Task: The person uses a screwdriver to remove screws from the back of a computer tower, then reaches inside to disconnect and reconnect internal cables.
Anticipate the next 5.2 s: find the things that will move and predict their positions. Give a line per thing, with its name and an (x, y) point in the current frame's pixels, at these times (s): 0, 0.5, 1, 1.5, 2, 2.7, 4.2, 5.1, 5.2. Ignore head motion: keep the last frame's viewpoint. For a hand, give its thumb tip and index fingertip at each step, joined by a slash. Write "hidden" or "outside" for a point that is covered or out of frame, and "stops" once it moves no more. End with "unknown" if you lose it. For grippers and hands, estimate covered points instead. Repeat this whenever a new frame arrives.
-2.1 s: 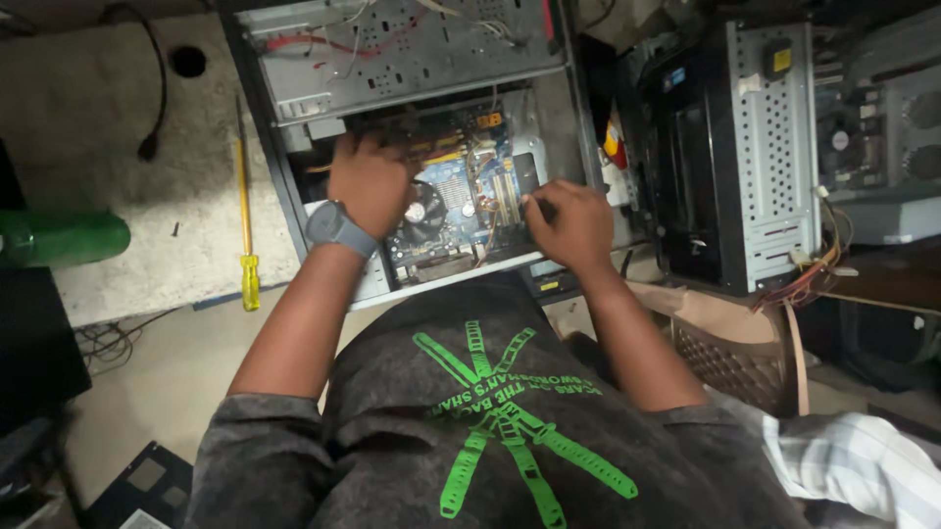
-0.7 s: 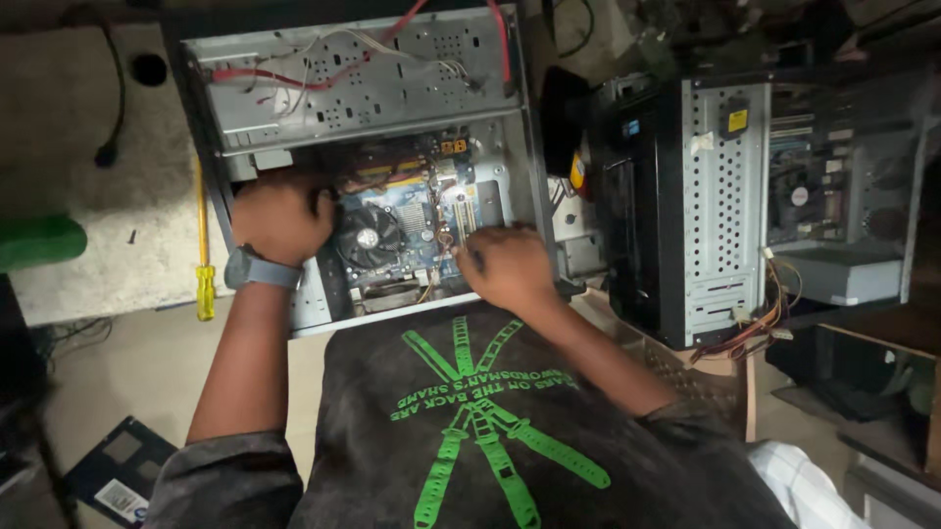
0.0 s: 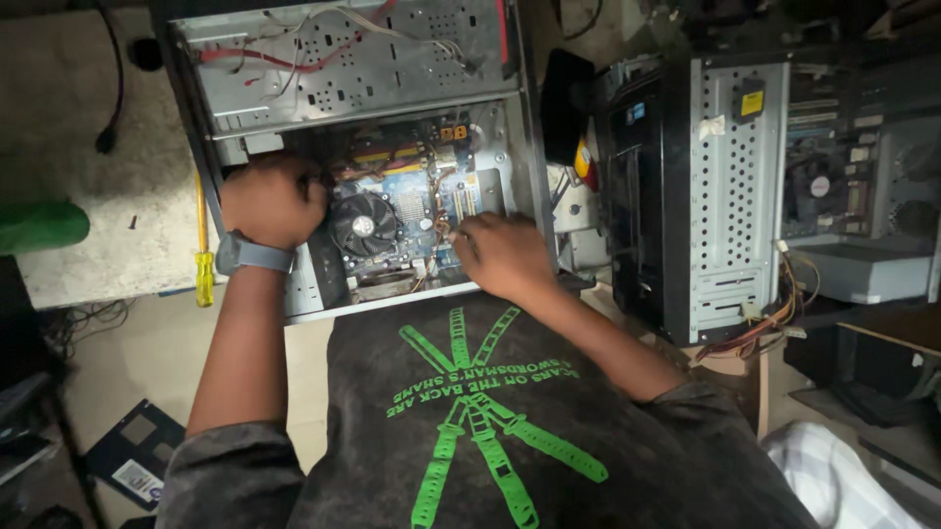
right hand: (456, 240)/(466, 237) (431, 151)/(430, 145) (414, 157)/(415, 151) (423, 132)/(434, 128) (432, 133)/(438, 132) (416, 141)/(407, 138) (456, 167)/(450, 158) (474, 184)/(475, 165) (457, 153)/(451, 138)

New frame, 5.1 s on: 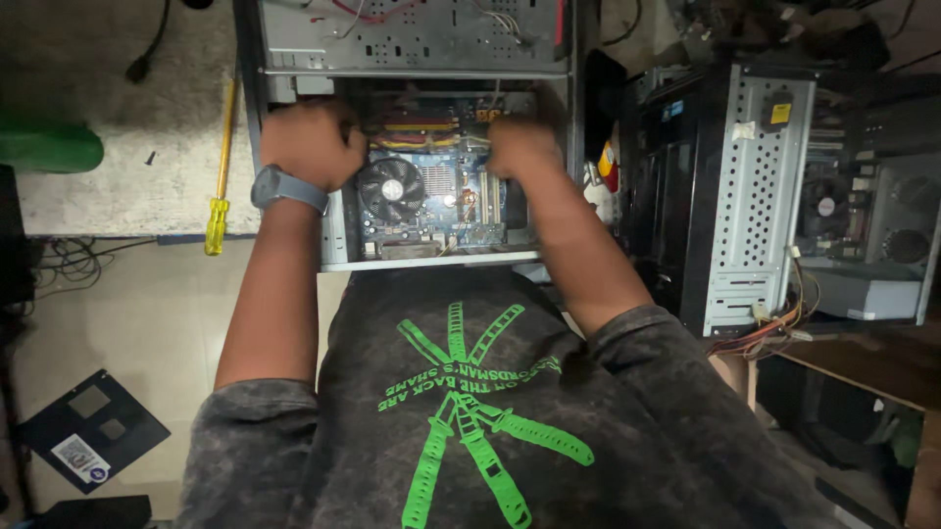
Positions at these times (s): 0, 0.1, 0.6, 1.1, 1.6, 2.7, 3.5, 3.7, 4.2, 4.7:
bundle of multicolored power cables: (422, 129) (420, 127) (414, 119) (414, 119) (410, 126) (416, 119) (407, 123) (401, 123) (403, 122) (410, 119)
right hand: (501, 166)/(503, 149) (490, 132)/(486, 117) (435, 106)/(459, 63) (449, 110)/(470, 103) (442, 129)/(454, 120) (444, 134)/(459, 135) (438, 134)/(446, 123) (432, 134)/(446, 126) (432, 130)/(447, 133) (440, 119)/(448, 112)

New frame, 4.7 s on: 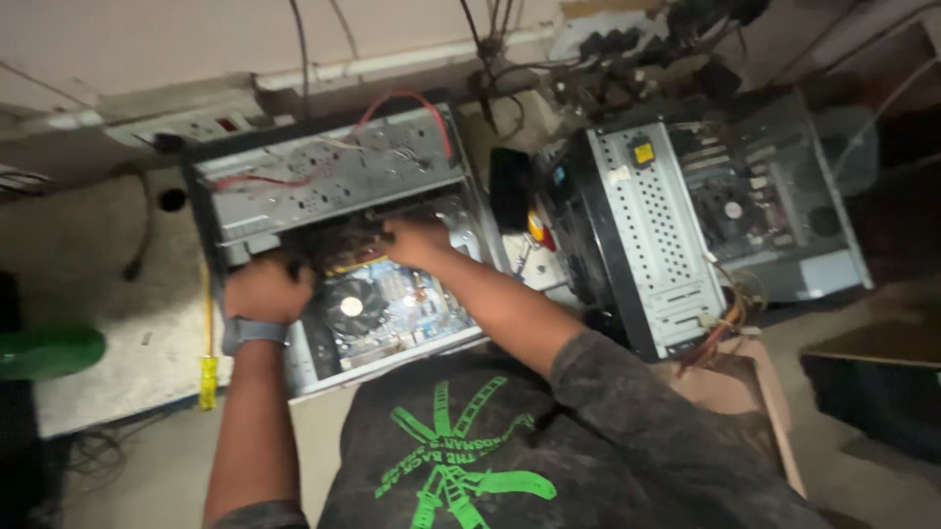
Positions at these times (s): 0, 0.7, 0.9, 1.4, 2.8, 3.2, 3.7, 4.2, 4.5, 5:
left hand: (307, 267)/(298, 263) (304, 268)/(298, 264) (306, 271)/(301, 269) (307, 270)/(300, 266) (315, 275)/(310, 258) (313, 272)/(308, 252) (301, 277)/(302, 249) (301, 275)/(291, 245) (304, 270)/(295, 251) (304, 273)/(298, 262)
right hand: (374, 241)/(382, 233) (365, 236)/(364, 224) (385, 260)/(384, 250) (446, 280)/(445, 274) (441, 279)/(442, 271) (444, 287)/(450, 265) (470, 254)/(475, 249) (446, 268)/(455, 263) stops

